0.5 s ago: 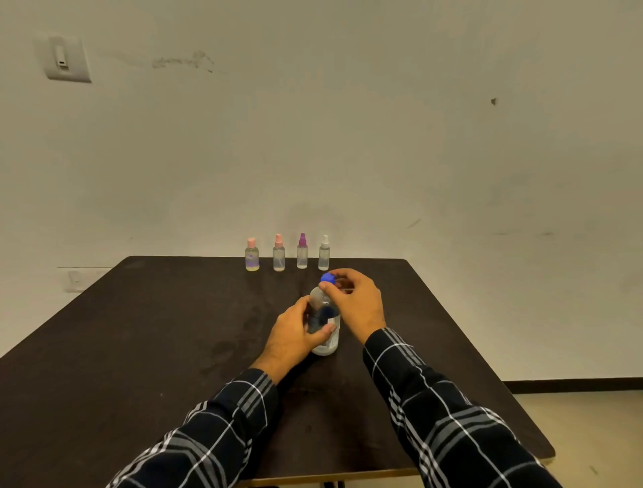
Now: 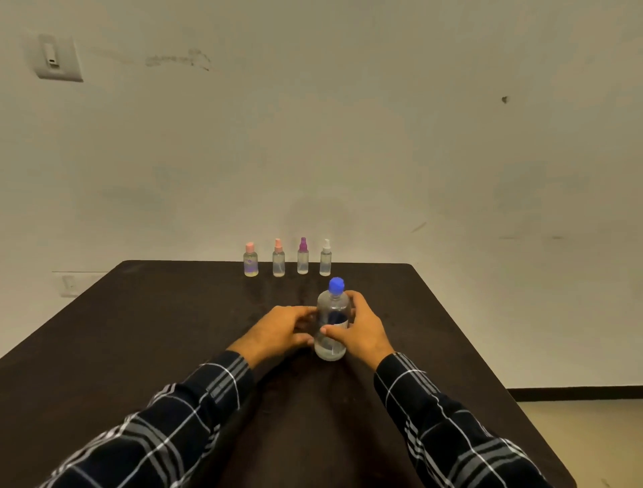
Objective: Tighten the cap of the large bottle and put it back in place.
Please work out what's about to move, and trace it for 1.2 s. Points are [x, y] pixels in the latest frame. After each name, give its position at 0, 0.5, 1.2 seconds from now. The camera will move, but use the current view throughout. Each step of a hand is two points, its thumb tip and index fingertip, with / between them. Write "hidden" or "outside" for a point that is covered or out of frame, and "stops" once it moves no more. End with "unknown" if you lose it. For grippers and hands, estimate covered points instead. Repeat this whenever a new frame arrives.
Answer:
large clear bottle with blue cap: [333, 321] [366, 275] [358, 250]
left hand: [314, 341]/[319, 310] [252, 258]/[237, 246] [258, 262]/[246, 254]
right hand: [323, 330]/[337, 296] [356, 284]/[376, 257] [350, 260]/[370, 237]

